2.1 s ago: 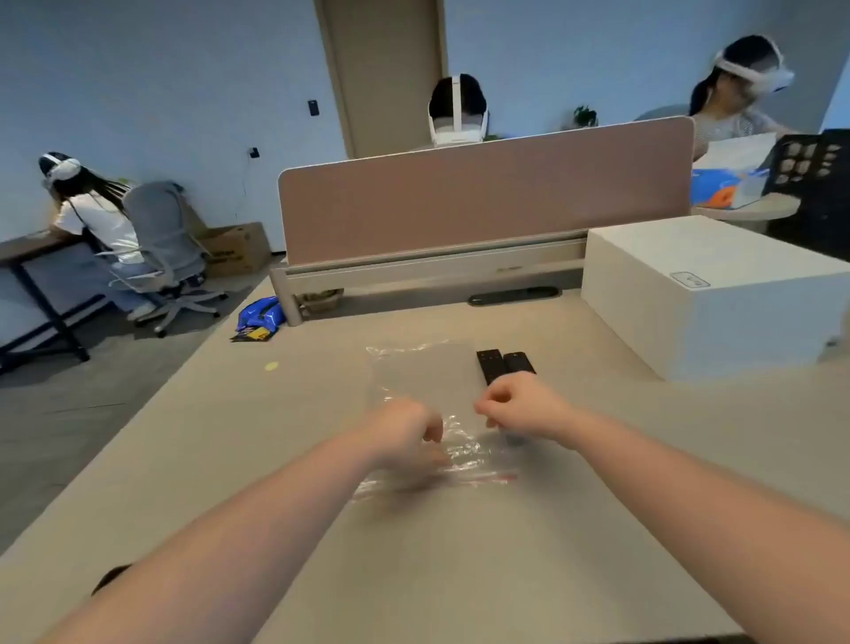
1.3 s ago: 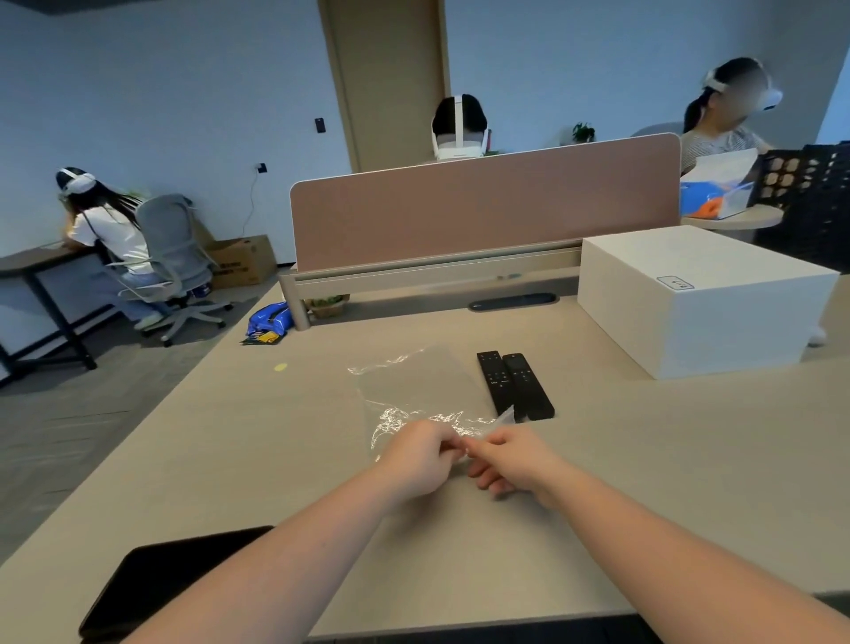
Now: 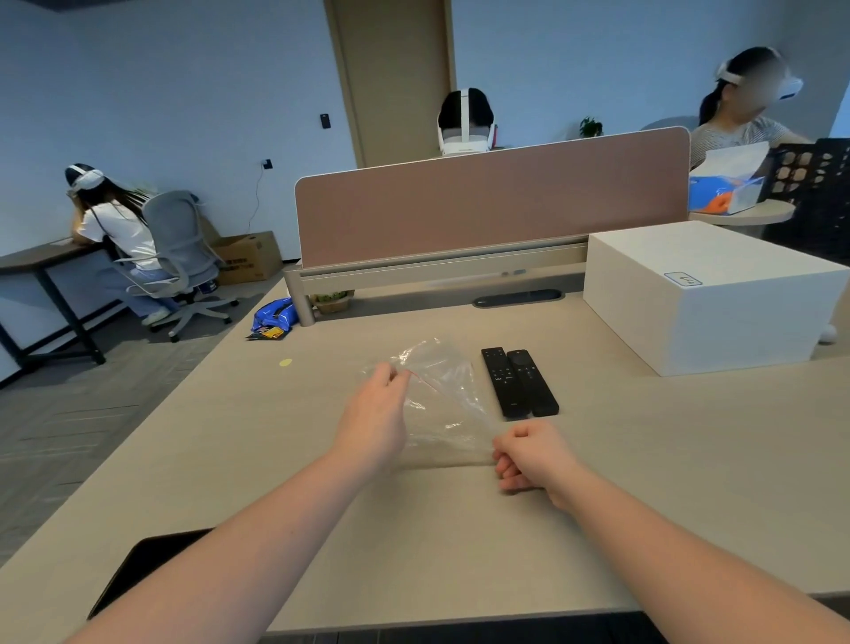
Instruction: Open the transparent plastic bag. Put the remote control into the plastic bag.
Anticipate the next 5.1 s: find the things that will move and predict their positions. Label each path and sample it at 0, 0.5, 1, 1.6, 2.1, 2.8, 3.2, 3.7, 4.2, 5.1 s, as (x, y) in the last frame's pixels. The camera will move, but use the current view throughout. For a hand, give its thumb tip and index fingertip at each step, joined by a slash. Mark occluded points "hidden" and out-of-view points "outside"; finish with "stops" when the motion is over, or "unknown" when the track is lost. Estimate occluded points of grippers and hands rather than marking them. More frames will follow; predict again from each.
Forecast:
transparent zip plastic bag: (432, 402) (442, 399) (429, 401) (429, 391) (431, 371) (427, 371) (428, 374) (437, 382) (439, 381) (440, 372)
black rectangular remote control: (505, 382) (505, 382) (497, 374) (471, 369) (471, 405) (413, 373) (407, 366) stops
black rounded remote control: (533, 382) (533, 382) (533, 382) (533, 382) (533, 382) (533, 382) (533, 382) (528, 377) (532, 375) (480, 402)
left hand: (382, 407)/(405, 377) (407, 400)/(408, 400) (403, 409)/(417, 402) (406, 401)/(421, 376) (425, 406)/(452, 410) (408, 412)/(419, 406) (410, 408)/(431, 397) (428, 411)/(436, 395) (427, 408)/(435, 392) (429, 406)/(449, 384)
right hand: (500, 446)/(496, 458) (511, 410)/(525, 413) (505, 398)/(513, 401) (502, 378)/(505, 368) (485, 414)/(496, 431) (447, 414)/(444, 424) (450, 416)/(432, 403) (533, 405)/(553, 384) (553, 403)/(551, 397) (496, 414)/(501, 424)

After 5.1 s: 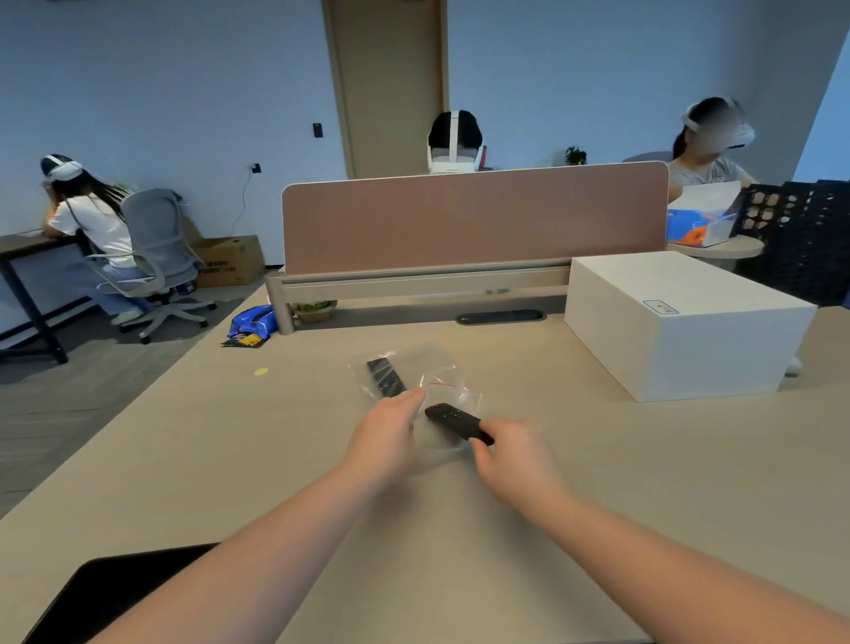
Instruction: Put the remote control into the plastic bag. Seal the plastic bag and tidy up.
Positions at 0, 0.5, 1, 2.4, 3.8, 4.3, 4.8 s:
transparent zip plastic bag: (421, 389) (412, 387) (412, 390) (428, 406) stops
black rounded remote control: (461, 424) (415, 388) (412, 378) (417, 391) stops
left hand: (408, 424)/(429, 402) (393, 420)/(419, 387) (414, 434)/(420, 401) (388, 436)/(390, 423) (379, 457)/(382, 467) (379, 456)/(382, 465) (381, 448)/(383, 457)
right hand: (476, 435)/(481, 445) (439, 420)/(442, 422) (453, 412)/(447, 420) (513, 419)/(488, 407) (416, 475)/(420, 477) (414, 468)/(413, 474) (407, 445)/(421, 458)

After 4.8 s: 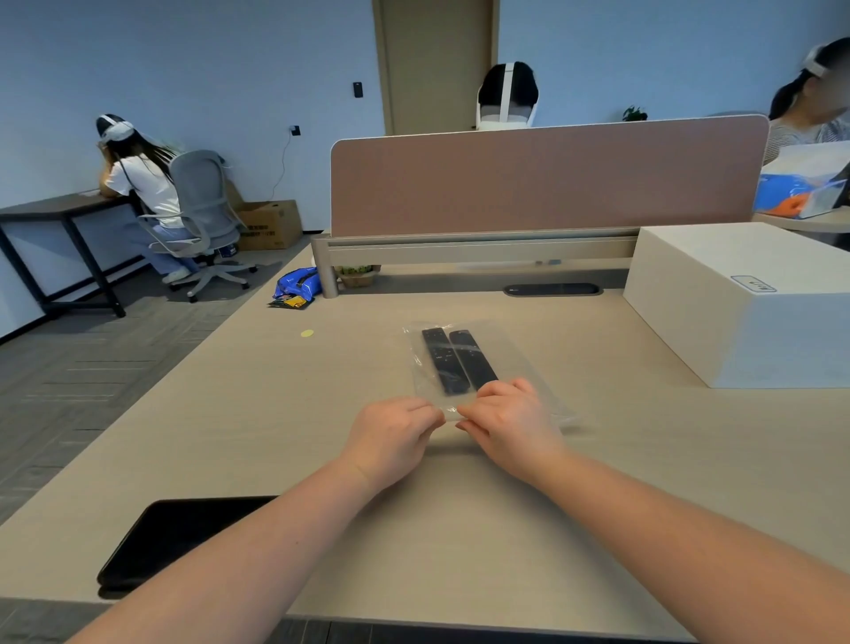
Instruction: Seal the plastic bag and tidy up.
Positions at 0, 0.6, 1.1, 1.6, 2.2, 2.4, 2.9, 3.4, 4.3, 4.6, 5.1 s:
transparent zip plastic bag: (481, 377) (480, 376) (468, 377) (470, 377) (470, 391) (470, 392) (473, 395) (477, 398) (593, 359) (598, 337) (601, 337)
black rectangular remote control: (445, 361) (445, 361) (445, 361) (445, 361) (445, 361) (445, 361) (445, 361) (452, 355) (578, 331) (589, 317) (587, 317)
black rounded remote control: (474, 361) (474, 361) (474, 361) (474, 361) (474, 361) (474, 361) (474, 361) (479, 359) (602, 334) (610, 319) (611, 316)
left hand: (435, 417)/(434, 426) (440, 419)/(434, 431) (431, 414)/(425, 424) (446, 424)/(440, 437) (423, 446)/(407, 463) (430, 450)/(424, 461) (437, 378)/(428, 370) (474, 449)/(439, 364) (589, 387)/(558, 324) (597, 365)/(569, 308) (596, 367)/(565, 316)
right hand: (461, 417)/(473, 430) (461, 427)/(470, 437) (476, 426)/(479, 432) (473, 430)/(478, 437) (642, 430)/(643, 430) (650, 417)/(655, 426) (527, 368)/(540, 362) (532, 371)/(528, 341) (654, 338)/(650, 318) (651, 320)/(650, 303) (661, 345)/(650, 325)

